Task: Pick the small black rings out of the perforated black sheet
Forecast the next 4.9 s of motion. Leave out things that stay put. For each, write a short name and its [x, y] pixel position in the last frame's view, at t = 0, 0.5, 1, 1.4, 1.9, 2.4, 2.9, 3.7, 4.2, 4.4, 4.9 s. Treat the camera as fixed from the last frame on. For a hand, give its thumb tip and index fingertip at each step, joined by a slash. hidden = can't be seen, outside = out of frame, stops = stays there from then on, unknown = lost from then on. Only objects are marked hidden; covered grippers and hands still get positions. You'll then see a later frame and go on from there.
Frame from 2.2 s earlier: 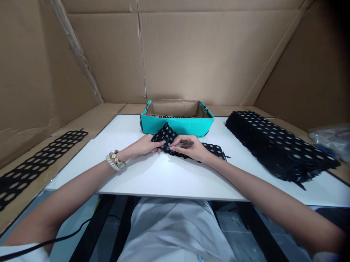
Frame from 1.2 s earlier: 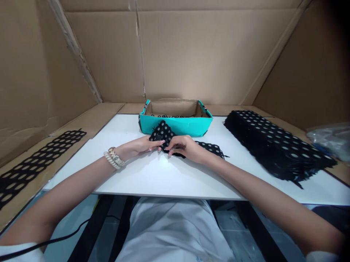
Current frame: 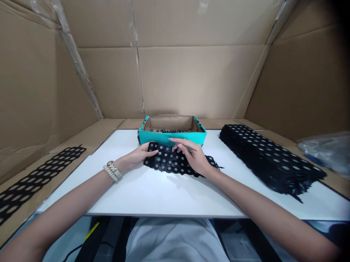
perforated black sheet: [179, 160] [179, 161] [175, 163] [174, 167] [176, 168] [177, 169] [177, 168] [178, 167] [180, 162] [178, 163] [175, 163]
metal tweezers: [184, 147] [180, 149] [179, 150] [181, 149] [177, 150] [182, 156] [180, 157] [179, 164] [178, 160] [183, 155] [185, 155]
left hand: [160, 151]/[161, 148] [159, 148]/[159, 150] [161, 147]/[160, 147] [159, 152]/[159, 155] [165, 158]/[165, 160] [164, 160]/[164, 162] [163, 162]/[167, 158] [165, 158]/[160, 163] [167, 151]/[163, 159] [166, 154]/[163, 156] [164, 160]/[165, 159]
right hand: [179, 144]/[171, 141] [172, 153]/[175, 153] [172, 154]/[177, 154] [174, 154]/[176, 155] [171, 156]/[168, 153] [177, 147]/[173, 159] [170, 154]/[170, 160] [169, 158]/[172, 163] [170, 152]/[174, 155] [174, 149]/[174, 150] [175, 148]/[179, 159]

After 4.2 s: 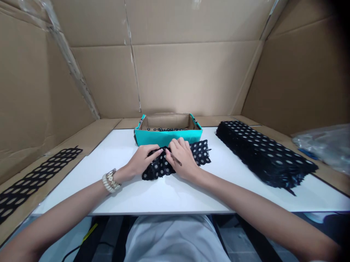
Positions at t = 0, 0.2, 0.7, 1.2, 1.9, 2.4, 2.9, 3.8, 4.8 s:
perforated black sheet: [176, 160] [174, 161] [172, 161] [172, 162] [172, 161] [173, 161] [175, 160] [170, 160] [168, 161]
metal tweezers: [174, 158] [180, 153] [181, 153] [177, 155] [176, 155] [170, 163] [165, 162] [174, 158] [178, 156]
left hand: [163, 150]/[160, 158] [162, 153]/[160, 155] [161, 159]/[162, 158] [160, 155]/[154, 159] [160, 156]/[153, 160] [160, 155]/[157, 160] [160, 154]/[157, 159] [160, 166]/[154, 161] [158, 169]/[149, 167]
right hand: [166, 150]/[170, 154] [170, 148]/[170, 149] [170, 147]/[176, 157] [167, 153]/[171, 164] [166, 152]/[171, 163] [162, 158]/[166, 164] [162, 158]/[164, 162] [163, 153]/[168, 162] [170, 150]/[176, 166]

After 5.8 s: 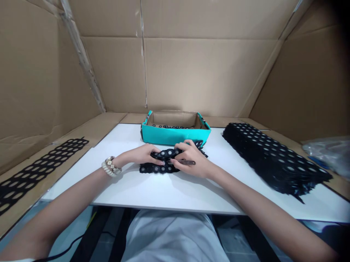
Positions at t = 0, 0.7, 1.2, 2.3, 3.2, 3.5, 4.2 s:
metal tweezers: [183, 162] [184, 161] [183, 152] [174, 157] [174, 153] stops
left hand: [165, 165]/[156, 164] [165, 163]/[155, 162] [162, 158]/[152, 158] [166, 154]/[162, 158] [164, 166]/[160, 167] [162, 166]/[156, 167] [160, 166]/[156, 165]
right hand: [172, 161]/[182, 169] [174, 155]/[177, 166] [175, 143]/[174, 156] [163, 152]/[168, 163] [167, 151]/[168, 157] [171, 147]/[169, 158] [171, 148]/[170, 159]

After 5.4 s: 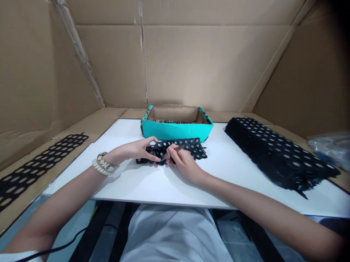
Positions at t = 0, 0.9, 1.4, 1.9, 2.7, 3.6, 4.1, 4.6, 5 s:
metal tweezers: [171, 151] [171, 154] [171, 152] [170, 156] [183, 143] [184, 142] [181, 143] [179, 137] [178, 138]
left hand: [162, 161]/[162, 147] [162, 160]/[164, 153] [164, 157]/[164, 148] [160, 147]/[157, 146] [162, 141]/[158, 144] [163, 141]/[160, 147] [165, 142]/[163, 146] [163, 139]/[160, 146] [161, 137]/[158, 144]
right hand: [170, 148]/[171, 161] [168, 152]/[169, 164] [166, 151]/[167, 161] [166, 154]/[166, 163] [179, 139]/[177, 150] [181, 138]/[178, 148] [178, 140]/[175, 145] [180, 135]/[171, 139] [179, 136]/[170, 140]

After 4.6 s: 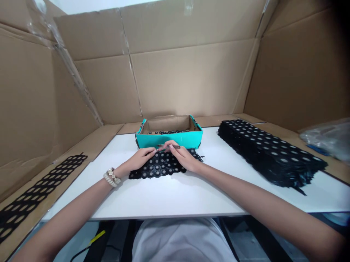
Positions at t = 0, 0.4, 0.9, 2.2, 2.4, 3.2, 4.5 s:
metal tweezers: [170, 147] [169, 149] [170, 148] [171, 149] [172, 149] [171, 153] [170, 159]
right hand: [170, 145]/[164, 150] [170, 146]/[162, 151] [171, 146]/[164, 150] [171, 146]/[165, 153] [172, 145]/[167, 153] [168, 150]/[163, 157] [165, 157]/[171, 171]

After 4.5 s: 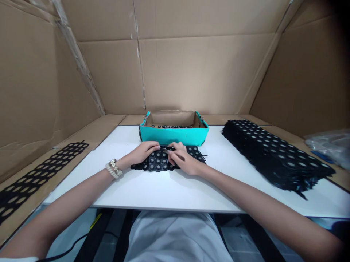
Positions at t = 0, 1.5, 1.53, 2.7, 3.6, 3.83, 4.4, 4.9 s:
left hand: [161, 146]/[158, 153] [161, 160]/[154, 159] [162, 159]/[154, 158] [164, 155]/[152, 154] [159, 164]/[150, 160] [159, 163]/[152, 160] stops
right hand: [169, 152]/[173, 166] [173, 153]/[176, 162] [173, 153]/[175, 162] [166, 155]/[170, 159] [172, 150]/[178, 159] [175, 148]/[180, 159] [168, 152]/[166, 160] [165, 153]/[167, 161]

